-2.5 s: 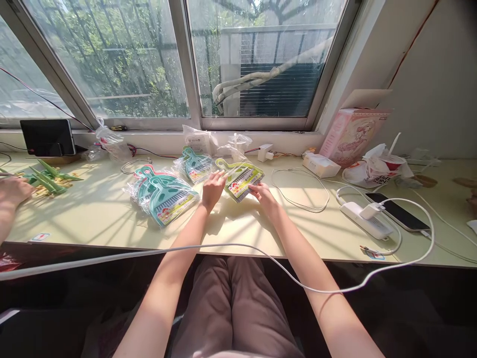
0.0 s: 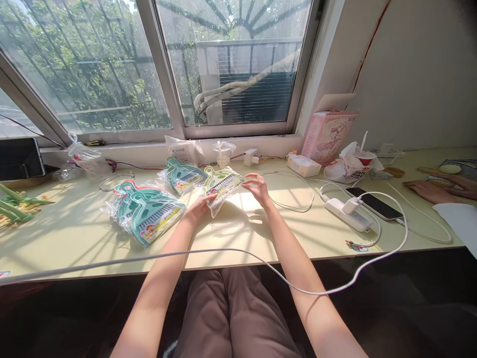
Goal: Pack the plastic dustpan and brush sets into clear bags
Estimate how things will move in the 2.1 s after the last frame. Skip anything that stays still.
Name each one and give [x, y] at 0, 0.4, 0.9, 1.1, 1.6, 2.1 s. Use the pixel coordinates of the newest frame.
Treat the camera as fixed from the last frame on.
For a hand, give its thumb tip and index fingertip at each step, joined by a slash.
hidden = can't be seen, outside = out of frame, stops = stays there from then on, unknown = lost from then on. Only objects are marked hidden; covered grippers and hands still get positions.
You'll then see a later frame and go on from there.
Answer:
lime green dustpan and brush set: [223, 185] [230, 187] [229, 186] [231, 187] [234, 180] [209, 193]
left hand: [219, 195]/[217, 193] [228, 201]/[222, 191] [230, 202]/[220, 182] [229, 201]/[218, 181] [229, 192]/[213, 176] [195, 211]/[191, 204]
right hand: [240, 183]/[242, 185] [241, 180]/[244, 184] [244, 186]/[243, 182] [244, 190]/[243, 184] [247, 185]/[250, 182] [224, 198]/[229, 193]

